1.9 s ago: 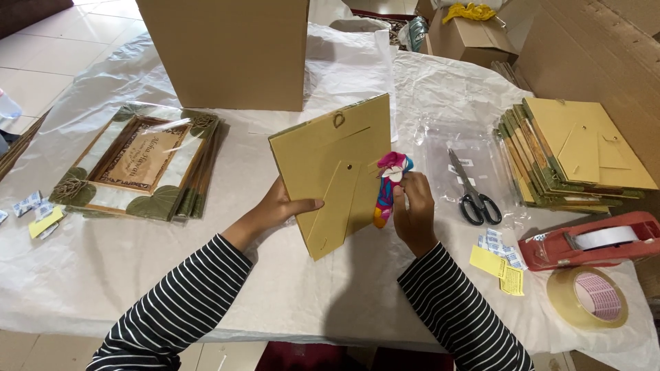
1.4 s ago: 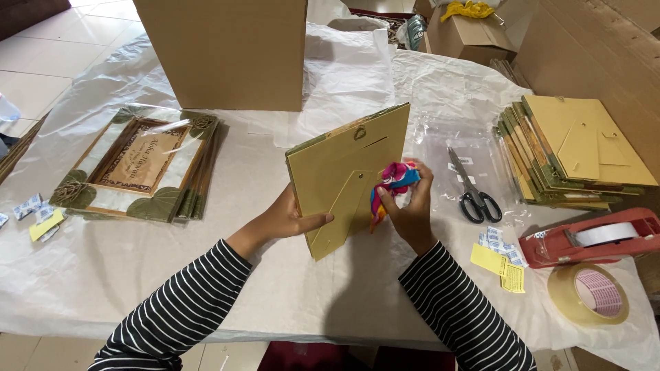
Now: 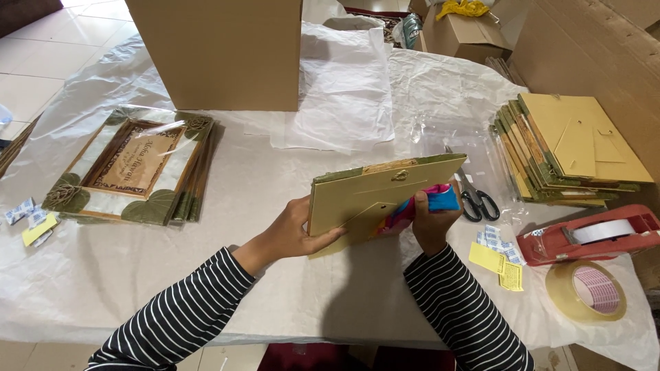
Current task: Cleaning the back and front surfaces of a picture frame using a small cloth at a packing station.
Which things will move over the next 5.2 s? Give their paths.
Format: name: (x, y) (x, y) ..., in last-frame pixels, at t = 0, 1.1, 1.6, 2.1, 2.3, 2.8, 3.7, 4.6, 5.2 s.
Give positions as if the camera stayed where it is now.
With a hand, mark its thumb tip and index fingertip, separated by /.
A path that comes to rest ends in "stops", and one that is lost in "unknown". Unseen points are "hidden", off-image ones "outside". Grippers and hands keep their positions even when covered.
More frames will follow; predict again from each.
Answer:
picture frame with tan cardboard back: (377, 201) (358, 182) (361, 184) (358, 183) (357, 183) (361, 185) (358, 184) (368, 190) (358, 184)
small multicolored cloth: (428, 204) (424, 185) (394, 193) (406, 186) (411, 183) (428, 184) (389, 196) (402, 192) (379, 200)
left hand: (344, 229)/(342, 217) (342, 200)/(328, 193) (344, 204)/(332, 197) (344, 202)/(332, 197) (344, 202)/(332, 195) (345, 203)/(332, 197) (344, 204)/(331, 199) (340, 214)/(329, 207) (344, 203)/(330, 198)
right hand: (413, 185)/(433, 189) (420, 171)/(435, 176) (388, 188)/(415, 156) (411, 181)/(419, 155) (416, 178)/(421, 154) (428, 188)/(430, 178) (377, 202)/(386, 195) (389, 196)/(399, 187) (369, 206)/(372, 200)

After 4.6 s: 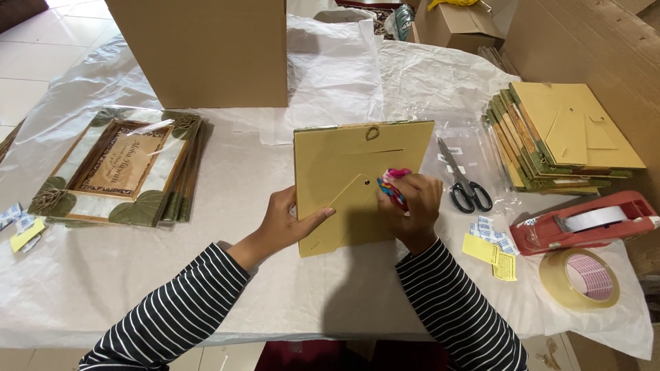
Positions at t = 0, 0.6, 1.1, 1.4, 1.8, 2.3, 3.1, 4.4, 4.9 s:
picture frame with tan cardboard back: (359, 185) (347, 180) (347, 178) (346, 179) (345, 179) (348, 181) (357, 185) (341, 170) (346, 175)
small multicolored cloth: (393, 187) (371, 195) (383, 192) (389, 191) (396, 188) (403, 175) (408, 169) (387, 167) (389, 172)
left hand: (331, 211)/(320, 203) (334, 199)/(320, 195) (334, 199)/(320, 194) (334, 200)/(321, 195) (334, 200)/(320, 194) (336, 202)/(323, 196) (334, 213)/(322, 205) (316, 193)/(305, 191) (313, 199)/(304, 196)
right hand: (381, 191)/(390, 182) (361, 202)/(364, 195) (374, 196)/(378, 193) (382, 194)/(384, 192) (394, 190)/(394, 190) (400, 173)/(397, 170) (400, 174)/(396, 166) (386, 179)/(375, 169) (381, 188)/(370, 176)

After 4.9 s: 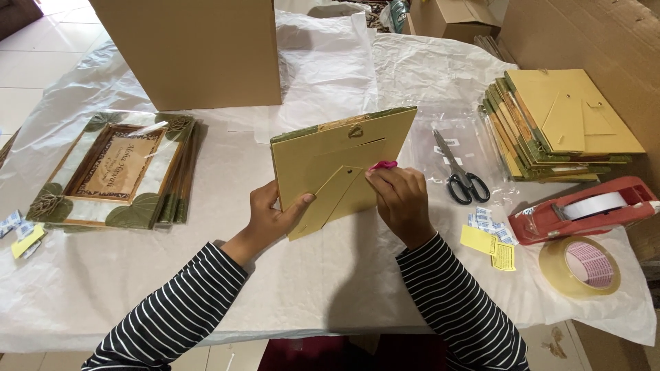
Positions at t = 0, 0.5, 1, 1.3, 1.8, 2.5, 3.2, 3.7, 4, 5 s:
picture frame with tan cardboard back: (340, 171) (346, 172) (346, 173) (344, 171) (340, 168) (336, 165) (335, 164) (334, 164) (327, 159) (330, 159)
small multicolored cloth: (384, 167) (396, 171) (378, 174) (387, 167) (365, 180) (376, 177) (399, 176) (386, 190) (391, 194) (373, 208)
left hand: (308, 197)/(300, 194) (313, 202)/(305, 198) (312, 203)/(306, 197) (311, 201)/(306, 194) (314, 194)/(306, 190) (312, 192)/(302, 191) (314, 191)/(304, 190) (312, 188)/(303, 187) (308, 182)/(301, 184) (311, 182)/(302, 186)
right hand: (376, 183)/(365, 171) (390, 171)/(390, 162) (370, 188)/(368, 183) (384, 179)/(378, 171) (362, 195)/(352, 190) (357, 196)/(348, 189) (388, 166)/(395, 169) (363, 183)/(385, 164) (378, 202)/(383, 175) (372, 214)/(366, 206)

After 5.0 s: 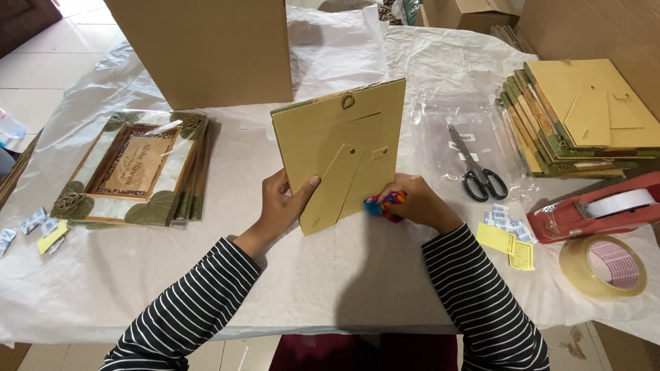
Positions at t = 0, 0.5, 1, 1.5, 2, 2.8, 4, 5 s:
picture frame with tan cardboard back: (340, 155) (340, 153) (338, 152) (338, 151) (335, 149) (337, 151) (359, 173) (344, 157)
small multicolored cloth: (384, 204) (384, 188) (370, 201) (357, 207) (380, 182) (363, 199) (410, 162) (399, 171)
left hand: (321, 178)/(312, 182) (321, 178)/(312, 181) (321, 177)/(313, 179) (322, 181)/(312, 180) (324, 183)/(311, 178) (319, 186)/(309, 180) (330, 205)/(318, 203) (326, 188)/(315, 186)
right hand: (382, 210)/(377, 202) (378, 193)/(377, 184) (366, 203)/(364, 195) (350, 212)/(346, 208) (375, 185)/(374, 176) (367, 201)/(360, 200) (387, 182)/(400, 157) (400, 173)/(393, 166)

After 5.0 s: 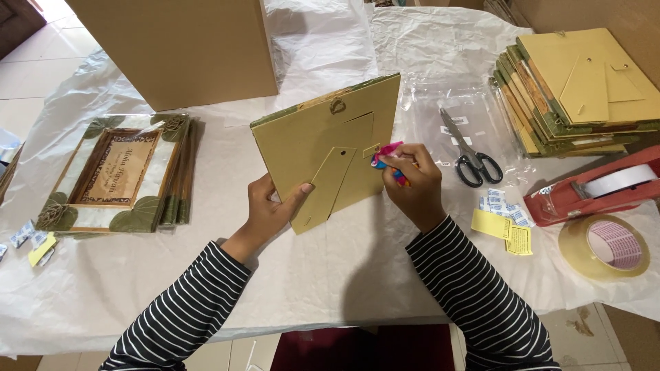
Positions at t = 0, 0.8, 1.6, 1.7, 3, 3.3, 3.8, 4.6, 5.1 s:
small multicolored cloth: (389, 162) (361, 185) (344, 206) (353, 203) (363, 169) (374, 159) (403, 143) (371, 164) (365, 168)
right hand: (390, 164)/(382, 157) (361, 188)/(359, 184) (351, 204)/(348, 210) (363, 200)/(361, 204) (368, 175)/(362, 165) (378, 164)/(374, 153) (405, 143)/(406, 134) (375, 169)/(371, 167) (367, 172)/(363, 168)

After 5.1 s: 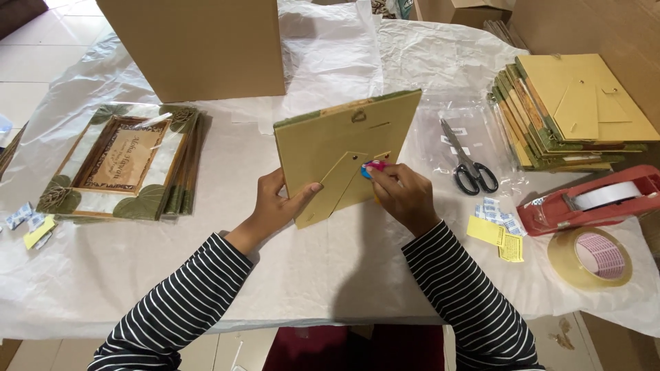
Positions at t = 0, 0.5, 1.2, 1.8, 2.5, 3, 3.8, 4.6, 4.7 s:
picture frame with tan cardboard back: (343, 157) (342, 153) (344, 156) (347, 157) (350, 163) (355, 172) (333, 174) (342, 173) (340, 174)
small multicolored cloth: (372, 169) (358, 182) (356, 187) (359, 186) (377, 187) (405, 170) (382, 174) (386, 152) (371, 147)
left hand: (319, 185)/(308, 181) (320, 183)/(310, 176) (320, 184)/(311, 176) (322, 190)/(313, 178) (325, 189)/(313, 182) (319, 199)/(308, 192) (314, 199)/(306, 193) (321, 196)/(312, 193) (321, 196)/(312, 193)
right hand: (374, 173)/(370, 169) (360, 189)/(355, 185) (358, 194)/(351, 189) (361, 193)/(356, 188) (382, 187)/(378, 191) (423, 162)/(416, 166) (387, 144)/(368, 139) (382, 131)/(371, 135) (370, 131)/(358, 136)

